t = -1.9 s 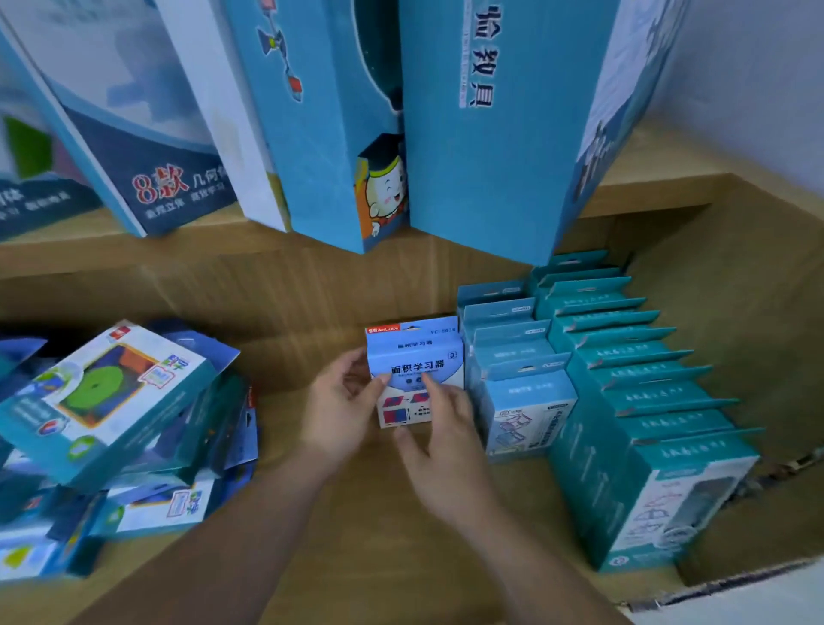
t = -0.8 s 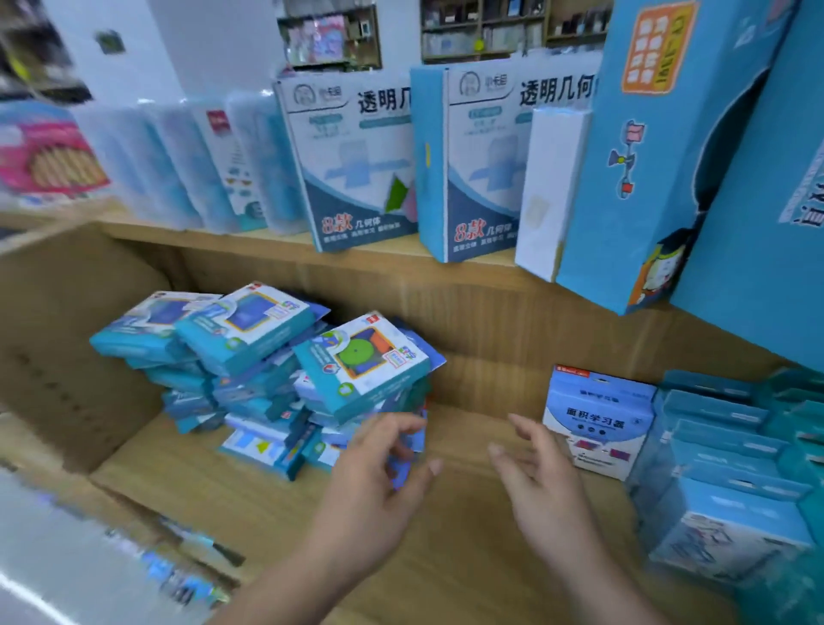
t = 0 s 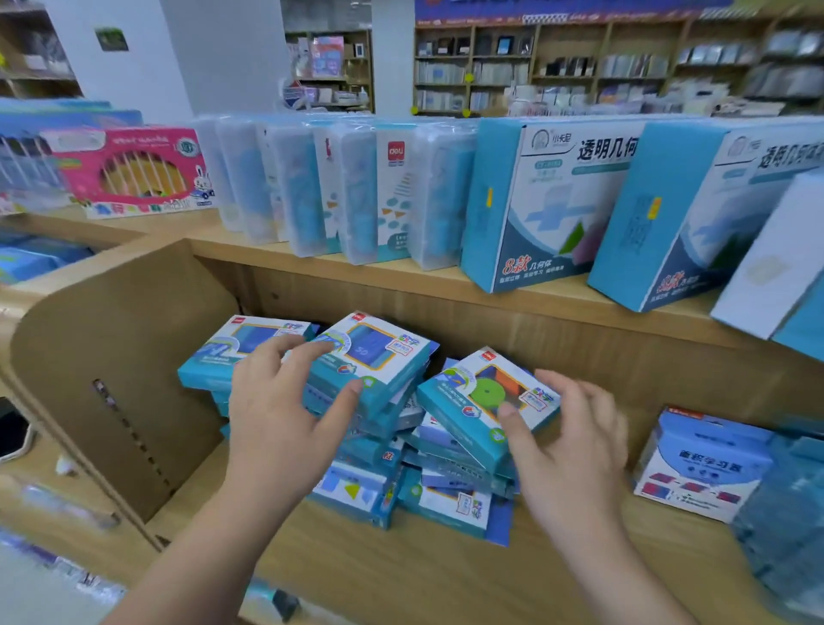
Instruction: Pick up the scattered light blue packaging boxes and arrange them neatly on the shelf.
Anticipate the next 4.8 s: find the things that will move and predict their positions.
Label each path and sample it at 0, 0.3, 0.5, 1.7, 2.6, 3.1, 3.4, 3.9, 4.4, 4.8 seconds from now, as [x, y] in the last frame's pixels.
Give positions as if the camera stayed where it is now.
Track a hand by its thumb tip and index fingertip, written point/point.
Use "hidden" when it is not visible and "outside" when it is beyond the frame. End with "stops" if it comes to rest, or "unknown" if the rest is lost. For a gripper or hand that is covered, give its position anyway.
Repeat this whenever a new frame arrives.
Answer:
teal counting-sticks box marked 50: [367, 357] [362, 358] [360, 359] [546, 484] [614, 500] [605, 455] [605, 439] [608, 443] [615, 440] [615, 440]
left hand: [353, 379]/[329, 352] [336, 357]/[316, 343] [334, 360]/[319, 346] [472, 506]/[455, 439] [586, 515]/[575, 486] [573, 476]/[564, 440] [583, 472]/[563, 422] [590, 488]/[559, 425] [589, 533]/[588, 489] [476, 435]/[469, 411]
right hand: [504, 405]/[533, 375] [388, 376]/[418, 365] [368, 368]/[404, 353] [618, 487]/[618, 437] [670, 528]/[666, 487] [636, 492]/[649, 442] [632, 493]/[654, 453] [645, 500]/[646, 473] [611, 480]/[614, 461] [566, 431]/[572, 413]

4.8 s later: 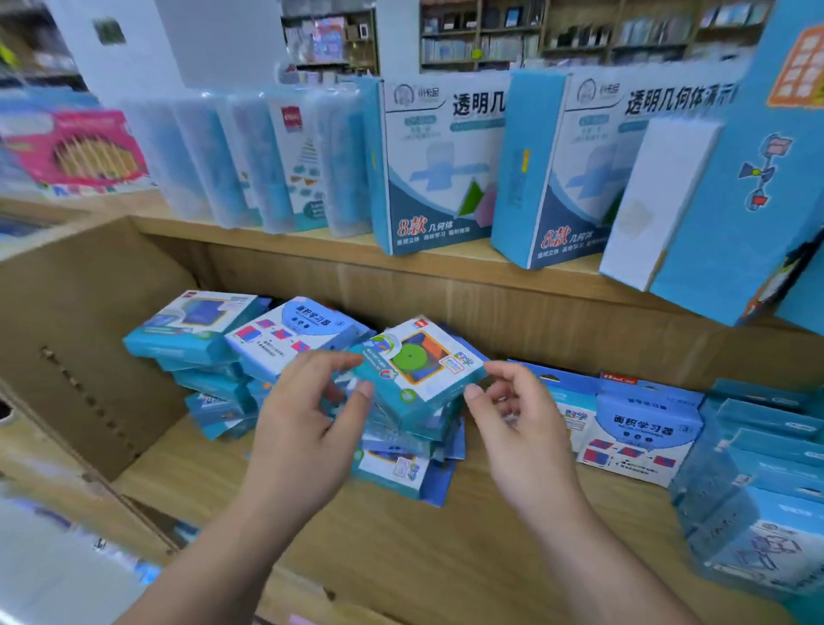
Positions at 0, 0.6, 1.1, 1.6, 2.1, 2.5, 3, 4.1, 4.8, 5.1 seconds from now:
teal counting-sticks box marked 50: [194, 323] [194, 323] [190, 320] [133, 330] [248, 373] [512, 449] [549, 456] [541, 417] [548, 412] [548, 412]
left hand: [367, 388]/[364, 368] [196, 321]/[183, 306] [211, 347]/[181, 317] [129, 381]/[100, 318] [164, 399]/[173, 311] [472, 475]/[469, 416] [549, 488]/[534, 439] [527, 438]/[516, 395] [436, 446]/[439, 428] [366, 360]/[361, 341]
right hand: [468, 388]/[476, 371] [233, 347]/[269, 328] [251, 349]/[266, 332] [201, 309]/[241, 304] [296, 357]/[311, 325] [571, 437]/[578, 414] [579, 464]/[594, 447] [563, 440]/[580, 424] [487, 382]/[500, 375] [446, 376]/[474, 370]

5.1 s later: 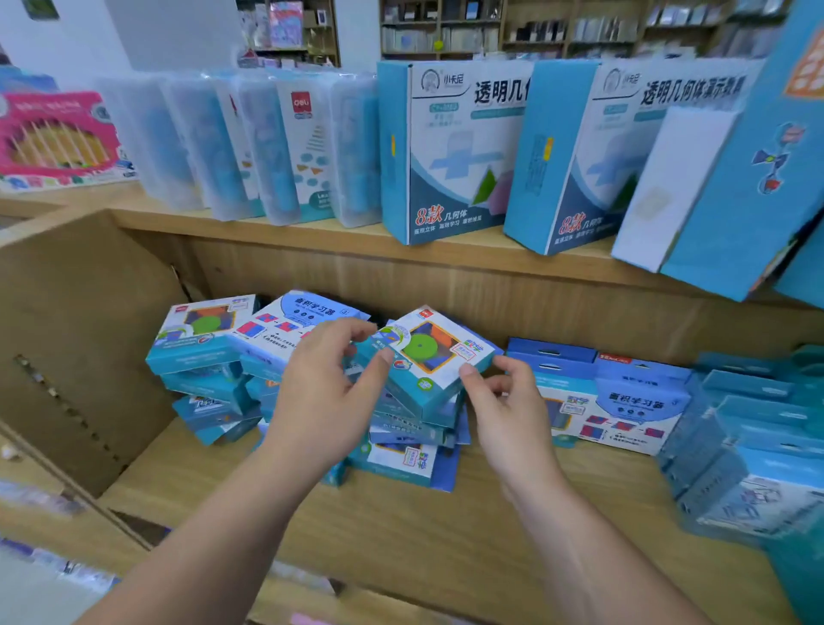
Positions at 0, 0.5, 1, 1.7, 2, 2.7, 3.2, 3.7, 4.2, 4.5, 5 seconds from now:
blue and white area-learning box: [292, 327] [292, 327] [292, 327] [300, 311] [356, 318] [649, 469] [612, 458] [618, 446] [628, 418] [633, 423] [633, 423]
left hand: [388, 352]/[379, 333] [402, 370]/[394, 343] [349, 345]/[339, 316] [313, 337]/[289, 278] [352, 364]/[335, 281] [633, 466]/[628, 419] [582, 471]/[590, 432] [577, 476]/[581, 425] [586, 459]/[599, 408] [575, 454]/[591, 423] [403, 351]/[387, 328]
right hand: [462, 364]/[485, 357] [441, 366]/[462, 360] [439, 360]/[444, 355] [442, 350]/[453, 344] [477, 344]/[456, 349] [710, 475]/[701, 441] [653, 488]/[676, 461] [636, 472]/[691, 434] [618, 461]/[649, 412] [618, 453]/[637, 415] [490, 366]/[496, 358]

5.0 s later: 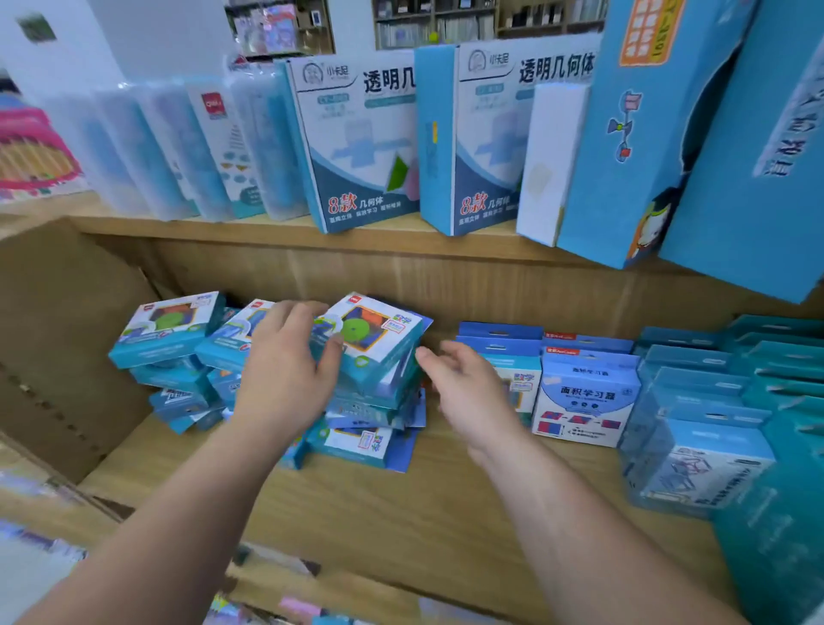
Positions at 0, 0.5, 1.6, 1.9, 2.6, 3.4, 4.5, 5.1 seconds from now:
teal box with green circle picture: [366, 336] [381, 352] [421, 536] stops
teal box with green circle picture: [167, 327] [167, 327] [167, 327] [167, 327] [167, 325] [303, 395] [437, 510] [437, 510]
left hand: [333, 336]/[322, 316] [364, 371]/[352, 354] [277, 370]/[238, 341] [180, 335]/[161, 320] [137, 332]/[139, 324] [263, 384]/[256, 355] [350, 444]/[349, 427] [319, 367]/[324, 342]
right hand: [422, 347]/[436, 341] [399, 339]/[430, 308] [452, 473]/[478, 437] [314, 382]/[332, 363] [185, 316]/[212, 330] [324, 387]/[364, 353] [450, 441]/[472, 416] [370, 356]/[377, 348]

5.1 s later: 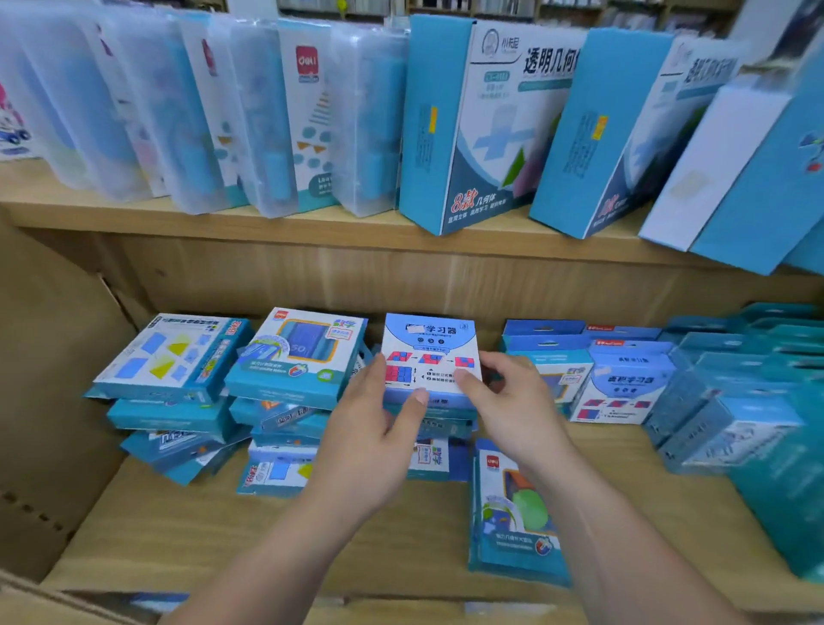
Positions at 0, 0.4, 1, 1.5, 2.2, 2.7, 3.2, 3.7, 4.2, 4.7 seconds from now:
blue and white area-learning box with sticker: [431, 360] [482, 355] [622, 416] [631, 404] [634, 398] stops
teal box with green circle picture: hidden [412, 368] [412, 368] [412, 368] [412, 368] [412, 368] [435, 375] [527, 447] [531, 492] [536, 498]
left hand: [418, 387]/[402, 356] [422, 381]/[421, 342] [590, 407]/[595, 377] [600, 406]/[606, 378] [578, 402]/[588, 379] [433, 397]/[409, 373] [411, 419]/[411, 381] [510, 512]/[490, 445] [516, 545]/[507, 499] [316, 366]/[312, 352]
right hand: [457, 367]/[456, 357] [518, 385]/[532, 361] [651, 448]/[671, 424] [633, 448]/[654, 406] [621, 422]/[627, 389] [476, 369]/[482, 358] [466, 379]/[458, 364] [574, 473]/[570, 438] [566, 508]/[577, 489] [415, 385]/[419, 368]

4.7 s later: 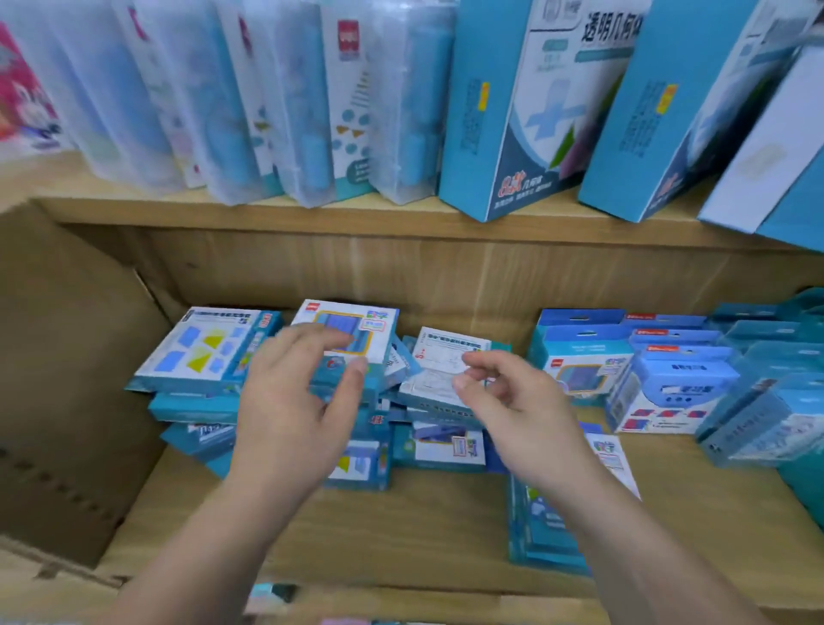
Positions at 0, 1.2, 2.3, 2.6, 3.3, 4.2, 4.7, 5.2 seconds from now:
teal counting-sticks box marked 50: [341, 339] [532, 346] [584, 381] stops
teal box with blue and yellow shapes: [206, 349] [206, 349] [206, 349] [206, 349] [206, 349] [225, 348] [258, 370] [306, 377]
blue box with multicoloured shapes: hidden [339, 362] [339, 362] [339, 362] [339, 362] [330, 357] [413, 354] [442, 377]
left hand: [354, 359]/[348, 344] [507, 364]/[492, 315] [574, 383]/[579, 357] [571, 396]/[595, 372] [366, 423]/[343, 397] [238, 390]/[203, 343] [229, 433]/[237, 354] [306, 430]/[294, 368]
right hand: [454, 378]/[456, 360] [588, 348]/[583, 309] [633, 404]/[634, 364] [613, 419]/[637, 362] [486, 406]/[472, 383] [275, 405]/[342, 331] [389, 406]/[413, 326] [399, 429]/[446, 351]

